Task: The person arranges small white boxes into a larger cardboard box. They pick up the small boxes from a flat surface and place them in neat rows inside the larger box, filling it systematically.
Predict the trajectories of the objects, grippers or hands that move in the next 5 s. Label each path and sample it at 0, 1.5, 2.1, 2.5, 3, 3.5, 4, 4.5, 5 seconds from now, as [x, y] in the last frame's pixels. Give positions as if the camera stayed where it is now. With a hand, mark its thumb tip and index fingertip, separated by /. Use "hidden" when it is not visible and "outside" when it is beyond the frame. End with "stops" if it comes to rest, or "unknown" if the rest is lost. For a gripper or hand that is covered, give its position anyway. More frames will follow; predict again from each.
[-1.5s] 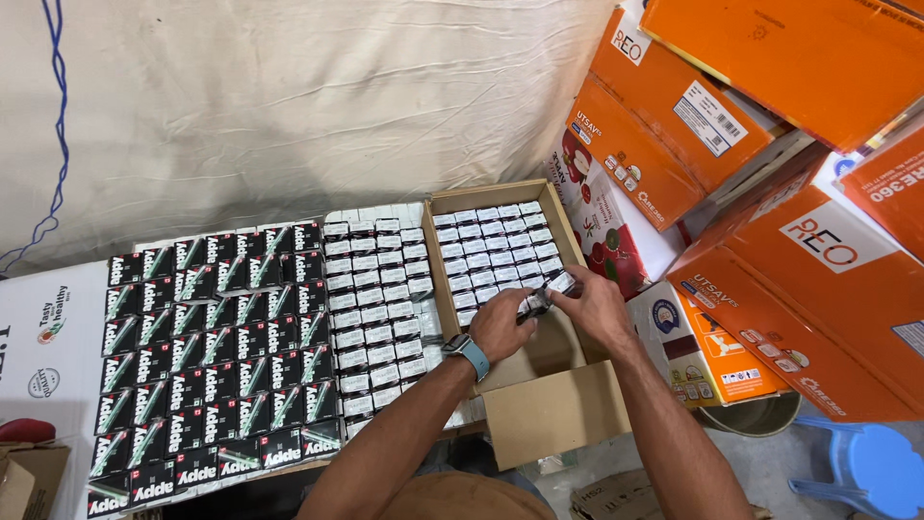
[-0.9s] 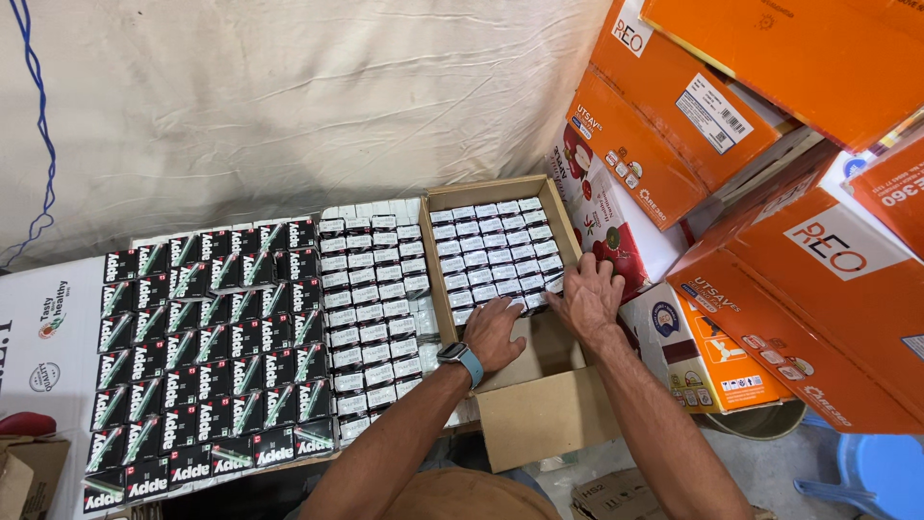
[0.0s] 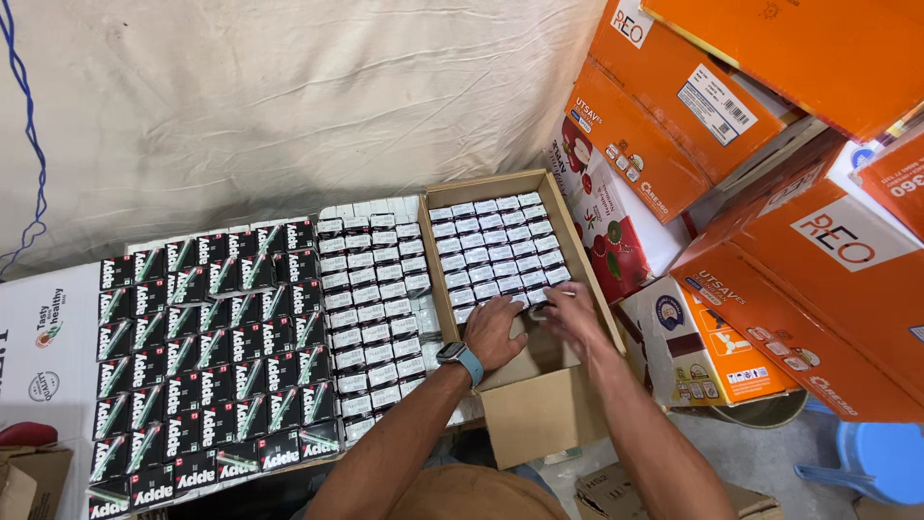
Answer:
small white-topped black drink carton: [417, 282] [417, 282] [417, 282] [417, 282] [417, 282] [416, 286] [415, 290] [473, 288] [467, 328]
left hand: [527, 336]/[523, 305] [517, 334]/[523, 304] [513, 307]/[512, 296] [511, 300]/[510, 290] [413, 296]/[419, 282] [408, 320]/[396, 287] [408, 321]/[395, 284] [424, 336]/[425, 310] [466, 368]/[440, 327]
right hand: [543, 290]/[556, 289] [567, 295]/[547, 315] [518, 302]/[495, 322] [514, 298]/[501, 309] [431, 298]/[430, 286] [419, 285]/[412, 275] [415, 303]/[416, 285] [474, 308]/[476, 275] [473, 343]/[462, 324]

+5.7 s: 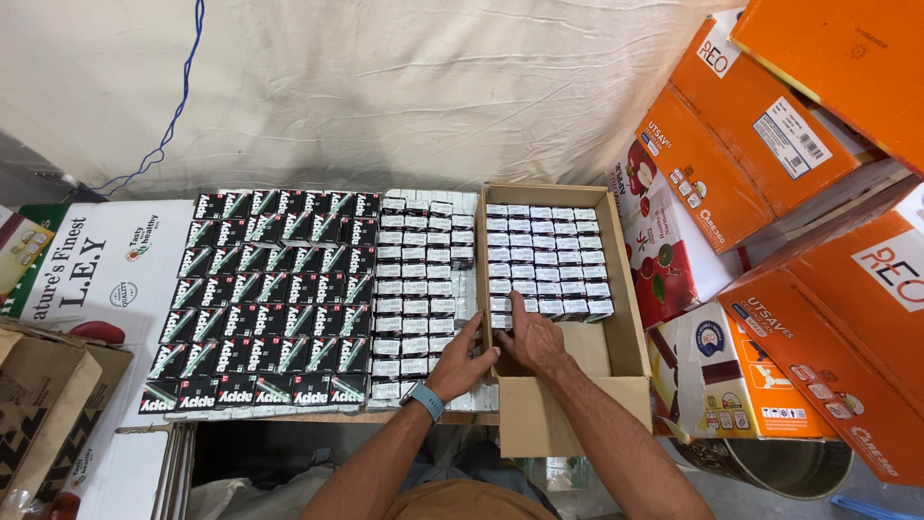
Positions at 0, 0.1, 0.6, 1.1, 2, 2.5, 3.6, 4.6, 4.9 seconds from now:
small white-topped black drink carton: [462, 254] [462, 254] [462, 254] [462, 254] [456, 243] [469, 251] [526, 322] stops
left hand: [498, 350]/[481, 312] [499, 350]/[481, 311] [490, 328]/[476, 305] [448, 278]/[446, 255] [455, 278]/[441, 236] [451, 275]/[453, 247] [510, 350]/[512, 318] [512, 347]/[510, 308] [478, 288]/[479, 278]
right hand: [501, 334]/[511, 299] [501, 334]/[512, 297] [510, 298]/[521, 272] [469, 261]/[466, 246] [451, 249]/[459, 233] [462, 259]/[470, 240] [532, 334]/[525, 315] [519, 335]/[533, 322] [511, 271]/[522, 273]

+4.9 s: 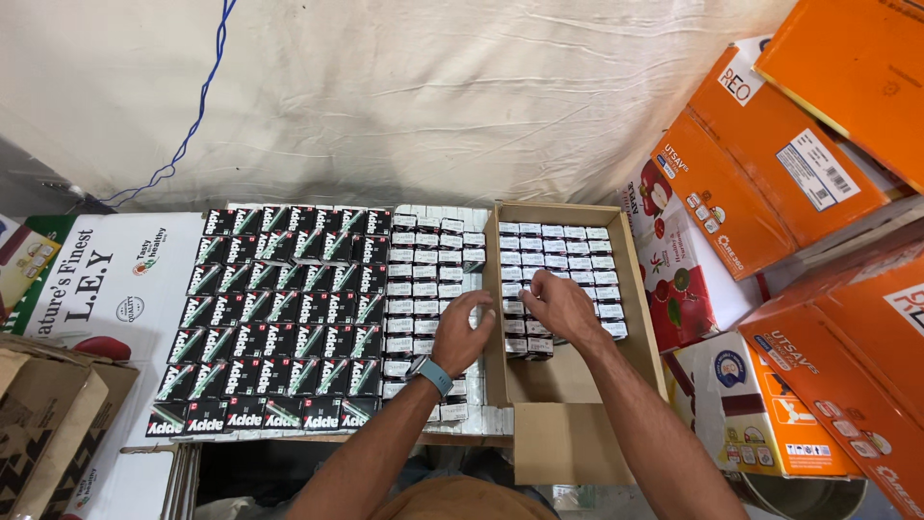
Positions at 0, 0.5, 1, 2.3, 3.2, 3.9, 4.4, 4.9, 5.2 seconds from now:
small white-topped black drink carton: [474, 256] [474, 256] [473, 261] [569, 346] stops
left hand: [492, 314]/[493, 303] [467, 289]/[466, 257] [463, 289]/[461, 255] [518, 356]/[496, 312] [516, 355]/[495, 311] [496, 323]/[485, 294] [460, 266]/[460, 239] [460, 271]/[459, 239] [458, 258]/[453, 227]
right hand: [525, 297]/[537, 299] [476, 258]/[476, 246] [473, 262]/[474, 246] [576, 360]/[568, 339] [566, 361]/[553, 316] [542, 297]/[547, 283] [479, 245]/[474, 229] stops

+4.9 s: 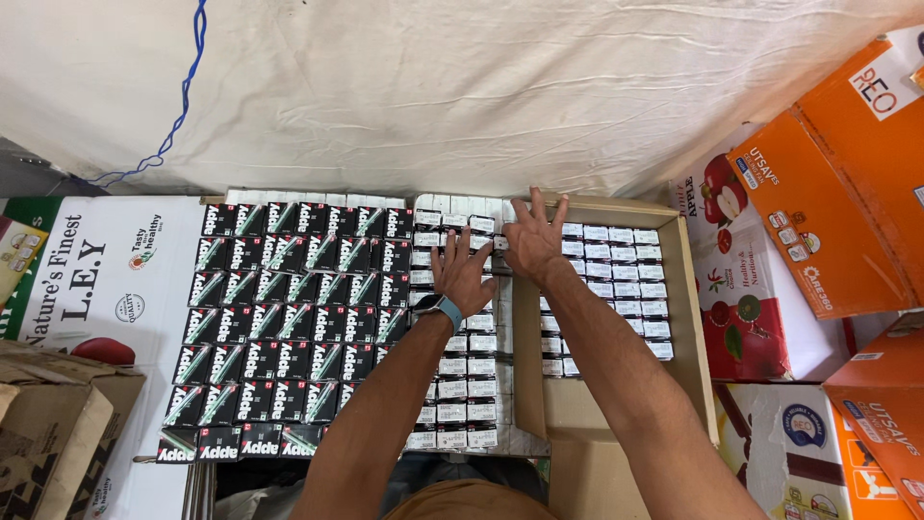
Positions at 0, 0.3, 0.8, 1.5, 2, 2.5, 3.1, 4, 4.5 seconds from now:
small white-topped black drink carton: [501, 244] [511, 247] [619, 321] [631, 364] stops
small white-topped black drink carton: hidden hidden hidden hidden hidden hidden hidden [483, 448] [502, 448]
left hand: [491, 281]/[491, 244] [492, 275]/[487, 236] [553, 337]/[559, 306] [601, 398]/[613, 373] [592, 397]/[605, 376] [593, 396]/[610, 374] [593, 388]/[616, 365] [467, 461]/[464, 435] [492, 467]/[480, 437]
right hand: [510, 251]/[509, 237] [510, 263]/[512, 241] [627, 340]/[627, 303] [636, 382]/[632, 357] [663, 353]/[662, 360] [677, 369]/[647, 377] [648, 371]/[628, 377] [492, 461]/[493, 433] [510, 467]/[511, 431]

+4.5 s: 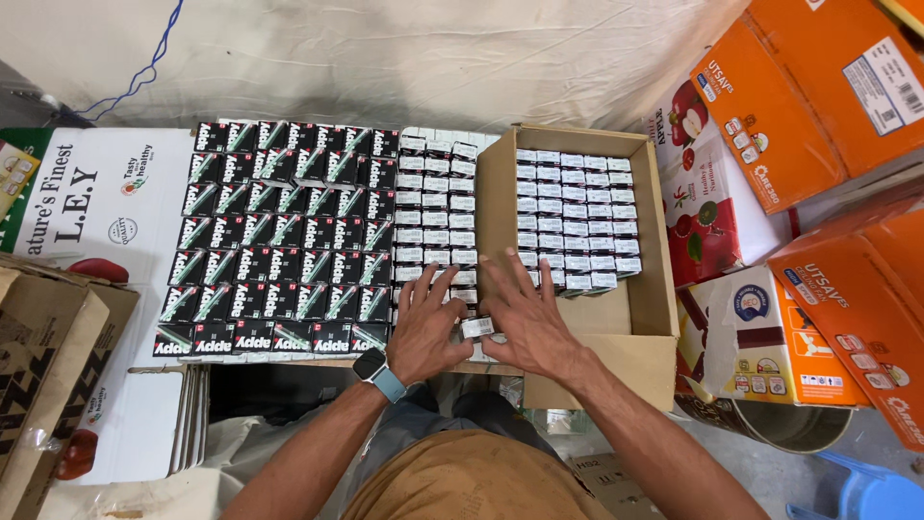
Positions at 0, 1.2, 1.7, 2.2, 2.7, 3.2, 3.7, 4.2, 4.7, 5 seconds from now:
small white-topped black drink carton: [478, 328] [634, 267] [633, 272] [629, 275] [623, 277] [628, 279] stops
left hand: [469, 345]/[459, 322] [613, 278]/[623, 249] [585, 310]/[601, 280] [580, 308]/[596, 278] [578, 311]/[595, 279] [583, 305]/[596, 277] [529, 270]/[535, 243] [447, 317]/[449, 301] [451, 311]/[452, 294] [463, 280]/[470, 265]
right hand: [485, 342]/[486, 315] [640, 264]/[653, 280] [635, 265]/[646, 285] [631, 268]/[626, 290] [624, 273]/[623, 302] [642, 268]/[628, 289] [593, 254]/[583, 240] [468, 318]/[470, 303] [472, 322]/[465, 297] [476, 306]/[486, 279]

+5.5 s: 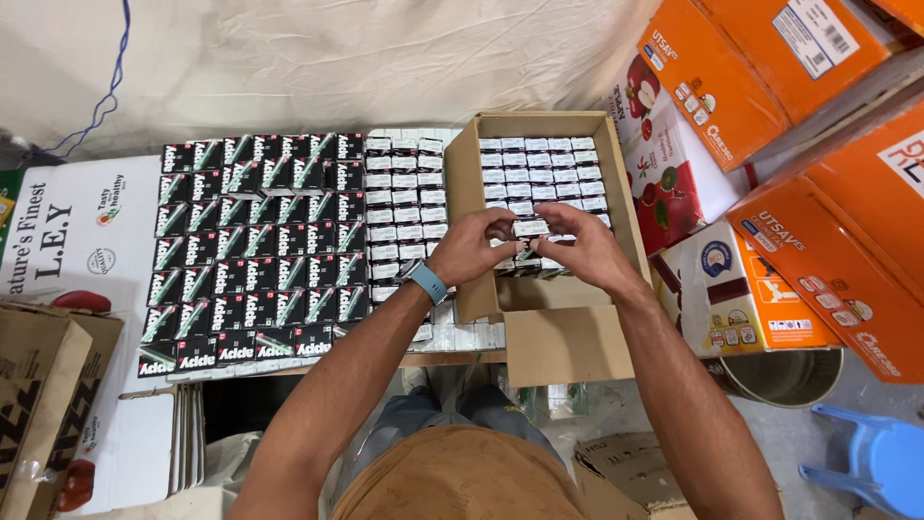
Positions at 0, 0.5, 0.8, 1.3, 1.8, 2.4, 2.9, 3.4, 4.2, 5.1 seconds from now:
small white-topped black drink carton: [530, 228] [521, 275] [507, 277] [507, 281] [505, 283] hidden hidden hidden [505, 280] [505, 280]
small white-topped black drink carton: [441, 277] [441, 277] [441, 277] [441, 277] [441, 277] [441, 277] [444, 285] [455, 261] [542, 269] [531, 275]
left hand: [519, 249]/[519, 221] [510, 280]/[501, 256] [503, 282]/[499, 258] [503, 284]/[500, 261] [492, 263]/[489, 245] [423, 301]/[421, 283] [427, 304]/[426, 282] [426, 281]/[427, 253] [496, 286]/[493, 254] [487, 290]/[489, 260]
right hand: [535, 247]/[536, 208] [528, 286]/[526, 260] [512, 292]/[509, 266] [506, 295]/[515, 272] [511, 286]/[523, 279] [459, 297]/[450, 276] [447, 299]/[442, 272] [453, 280]/[456, 250] [552, 283]/[545, 256] [536, 287]/[537, 269]

